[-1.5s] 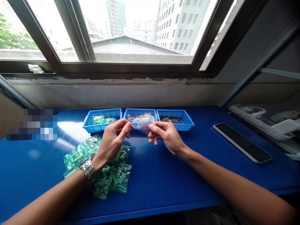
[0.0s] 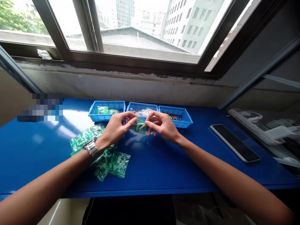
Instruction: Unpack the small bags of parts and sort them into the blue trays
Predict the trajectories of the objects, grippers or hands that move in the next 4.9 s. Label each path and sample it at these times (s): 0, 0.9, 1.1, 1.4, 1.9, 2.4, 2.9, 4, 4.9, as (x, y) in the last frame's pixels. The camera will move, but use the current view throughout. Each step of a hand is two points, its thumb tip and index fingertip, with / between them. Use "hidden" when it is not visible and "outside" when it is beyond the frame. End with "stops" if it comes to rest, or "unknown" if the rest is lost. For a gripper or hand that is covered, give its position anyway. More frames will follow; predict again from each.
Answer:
green bag of wall plugs and screws: (140, 126) (143, 123) stops
left hand: (139, 118)/(139, 120) (143, 120)/(137, 126) (142, 120)/(138, 125) (138, 121)/(140, 118) (137, 120)/(140, 117) (142, 121)/(137, 127) (142, 121)/(137, 126) (137, 120)/(140, 117) (139, 120)/(139, 122)
right hand: (144, 123)/(147, 123) (145, 124)/(148, 129) (146, 125)/(147, 128) (149, 123)/(146, 118) (150, 123)/(147, 114) (148, 123)/(150, 130) (147, 124)/(145, 128) (150, 123)/(146, 115) (148, 123)/(145, 123)

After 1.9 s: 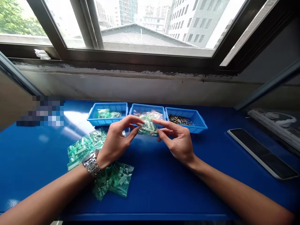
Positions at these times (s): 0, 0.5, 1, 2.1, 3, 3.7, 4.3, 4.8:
green bag of wall plugs and screws: (148, 126) (149, 130) (149, 129) (149, 125) (148, 128) (111, 114) hidden hidden
green bag of wall plugs and screws: hidden hidden hidden hidden hidden (118, 140) (125, 144) (147, 127)
left hand: (141, 126)/(144, 123) (147, 128)/(140, 135) (147, 128)/(141, 133) (141, 126)/(144, 123) (143, 127)/(143, 129) (110, 116)/(110, 112) (133, 134)/(138, 131) (150, 121)/(148, 119)
right hand: (156, 130)/(152, 119) (154, 130)/(156, 138) (153, 131)/(150, 135) (156, 130)/(151, 120) (154, 130)/(150, 129) (153, 134)/(152, 147) (151, 137)/(151, 148) (153, 130)/(151, 131)

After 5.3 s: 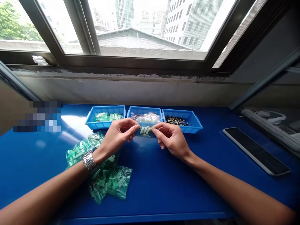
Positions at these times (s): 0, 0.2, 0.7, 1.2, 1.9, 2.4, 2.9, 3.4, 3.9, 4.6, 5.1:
green bag of wall plugs and screws: (145, 131) (145, 131) (146, 131) (147, 125) (147, 131) (146, 131) (146, 127) (147, 131) (146, 132) (147, 127) (121, 108)
left hand: (144, 127)/(139, 131) (143, 127)/(140, 132) (144, 129)/(141, 133) (138, 127)/(142, 123) (144, 126)/(139, 134) (144, 128)/(140, 132) (140, 128)/(142, 122) (145, 129)/(140, 133) (144, 127)/(138, 134) (141, 128)/(141, 127) (116, 104)/(114, 113)
right hand: (151, 130)/(150, 133) (151, 130)/(150, 135) (152, 129)/(148, 130) (154, 130)/(149, 119) (153, 126)/(155, 138) (153, 128)/(148, 131) (153, 130)/(148, 121) (151, 129)/(152, 135) (151, 129)/(154, 137) (153, 128)/(149, 125) (150, 133)/(153, 147)

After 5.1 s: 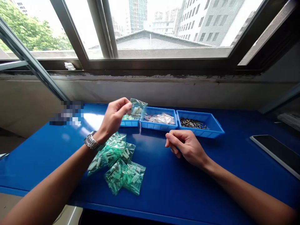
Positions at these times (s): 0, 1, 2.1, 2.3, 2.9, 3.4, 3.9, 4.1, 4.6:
green bag of wall plugs and screws: (136, 108) (124, 115) hidden hidden hidden hidden hidden hidden hidden
green bag of wall plugs and screws: (134, 177) (138, 177) (160, 133) (160, 133) (160, 130) (160, 129) (160, 134) (159, 133) (159, 131)
left hand: (133, 104)/(130, 113) (140, 190)/(148, 182) (161, 132)/(156, 135) (160, 133)/(153, 137) (154, 133)/(157, 125) (153, 131)/(155, 127) (157, 131)/(150, 137) (157, 131)/(150, 137) (156, 131)/(154, 132)
right hand: (165, 134)/(167, 148) (160, 141)/(164, 153) (166, 133)/(170, 142) (165, 134)/(167, 142) (168, 133)/(163, 122) (167, 132)/(163, 124) (166, 134)/(171, 143) (165, 134)/(168, 142) (166, 135)/(160, 129)

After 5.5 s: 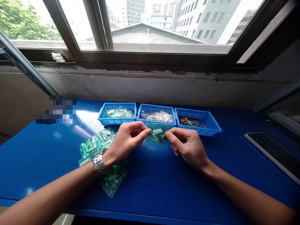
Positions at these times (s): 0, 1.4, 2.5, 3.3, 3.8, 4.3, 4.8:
green bag of wall plugs and screws: (157, 134) (123, 112) hidden hidden hidden hidden hidden
left hand: (157, 130)/(149, 138) (121, 108)/(118, 108) (159, 124)/(153, 125) (157, 132)/(153, 136) (150, 130)/(153, 123) (154, 131)/(151, 136) (157, 131)/(149, 139)
right hand: (165, 132)/(166, 144) (162, 142)/(157, 148) (163, 135)/(158, 134) (163, 132)/(158, 133) (167, 133)/(160, 122) (164, 134)/(160, 140) (165, 131)/(171, 146)

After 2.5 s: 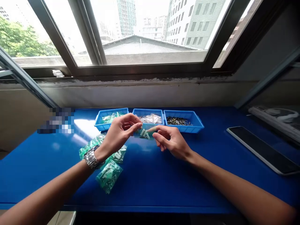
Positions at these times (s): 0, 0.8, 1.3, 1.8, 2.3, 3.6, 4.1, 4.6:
left hand: (146, 125)/(142, 126) (146, 132)/(143, 136) (140, 130)/(143, 124) (143, 131)/(142, 136) (145, 131)/(140, 139) (143, 131)/(139, 138) (140, 131)/(141, 129) unknown
right hand: (151, 134)/(148, 134) (151, 132)/(148, 133) (155, 132)/(149, 123) (152, 133)/(150, 139) (152, 131)/(159, 143) (153, 130)/(157, 143) (152, 132)/(150, 131) (150, 137)/(155, 151)

